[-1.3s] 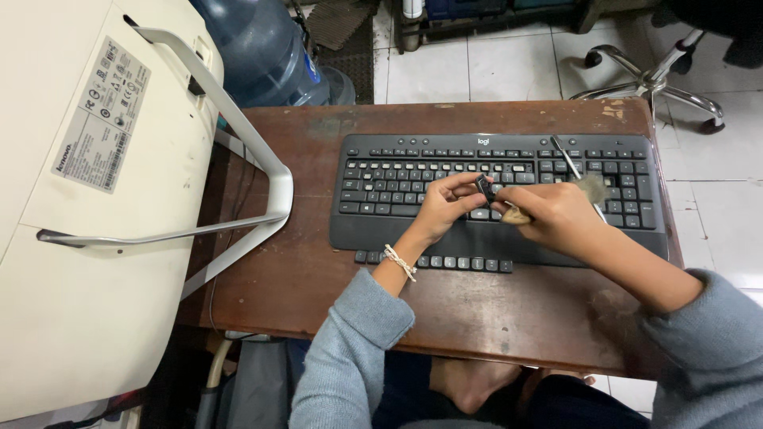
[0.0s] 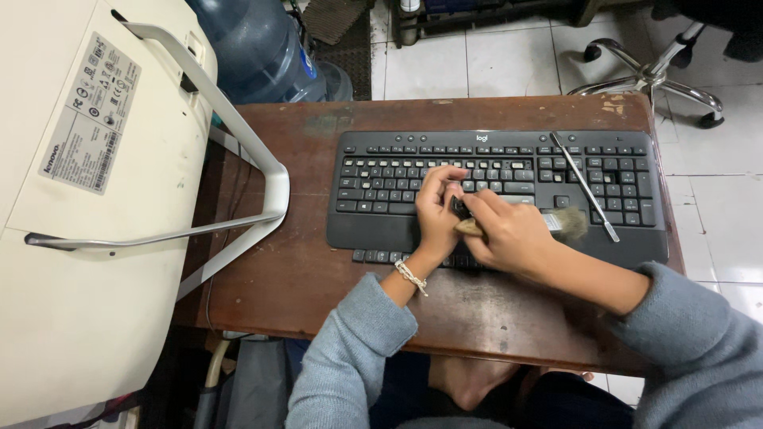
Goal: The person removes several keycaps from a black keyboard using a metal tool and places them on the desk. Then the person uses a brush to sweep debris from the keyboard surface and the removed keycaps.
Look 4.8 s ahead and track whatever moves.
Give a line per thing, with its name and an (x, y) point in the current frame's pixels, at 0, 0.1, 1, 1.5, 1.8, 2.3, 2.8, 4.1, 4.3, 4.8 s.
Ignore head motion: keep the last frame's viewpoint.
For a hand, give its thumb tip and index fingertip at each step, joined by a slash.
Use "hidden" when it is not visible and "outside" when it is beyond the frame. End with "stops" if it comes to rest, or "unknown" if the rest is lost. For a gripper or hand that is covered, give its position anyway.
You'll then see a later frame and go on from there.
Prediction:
wooden-handled paintbrush: (522, 224) (521, 227) (535, 204) (535, 205) (532, 203) (541, 201) (541, 189) (572, 202) (568, 234) (568, 202)
wide black keycap: (458, 206) (458, 207) (484, 192) (481, 185) (477, 183) (484, 181) (480, 181) (468, 194) stops
left hand: (453, 181)/(466, 176) (448, 179)/(461, 175) (488, 194)/(486, 176) (478, 186)/(477, 163) (470, 183)/(473, 163) (472, 183)/(474, 161) (487, 192)/(478, 160) (458, 171)/(481, 164) stops
right hand: (473, 228)/(462, 203) (467, 232)/(462, 203) (499, 210)/(490, 197) (494, 204)/(488, 185) (489, 199)/(484, 182) (494, 190)/(488, 174) (491, 189)/(479, 172) (539, 181)/(522, 176) (535, 223)/(511, 203) (543, 190)/(537, 162)

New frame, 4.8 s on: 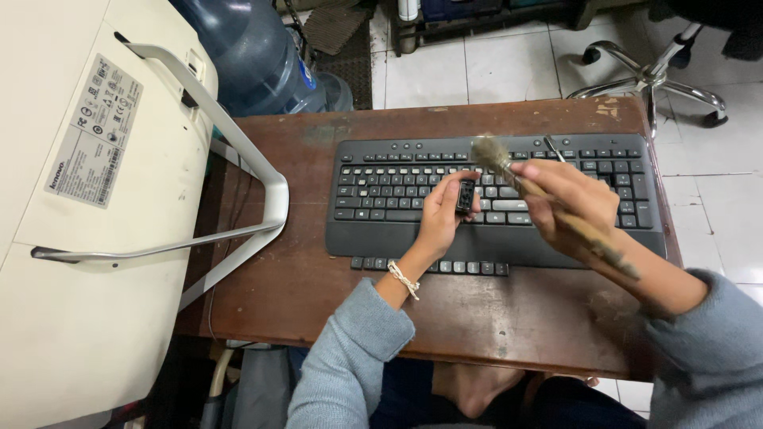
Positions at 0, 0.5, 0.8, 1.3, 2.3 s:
wooden-handled paintbrush: (553, 207) (549, 211) (534, 248) (559, 211) (587, 204)
wide black keycap: (465, 197) (464, 197) (464, 196) (463, 182) (474, 179)
left hand: (454, 180)/(475, 173) (453, 182)/(472, 175) (453, 182)/(473, 178) (471, 190)/(467, 175) (468, 187)/(471, 170)
right hand: (528, 196)/(521, 168) (526, 200)/(510, 172) (504, 239)/(484, 222) (538, 199)/(524, 184) (557, 196)/(557, 161)

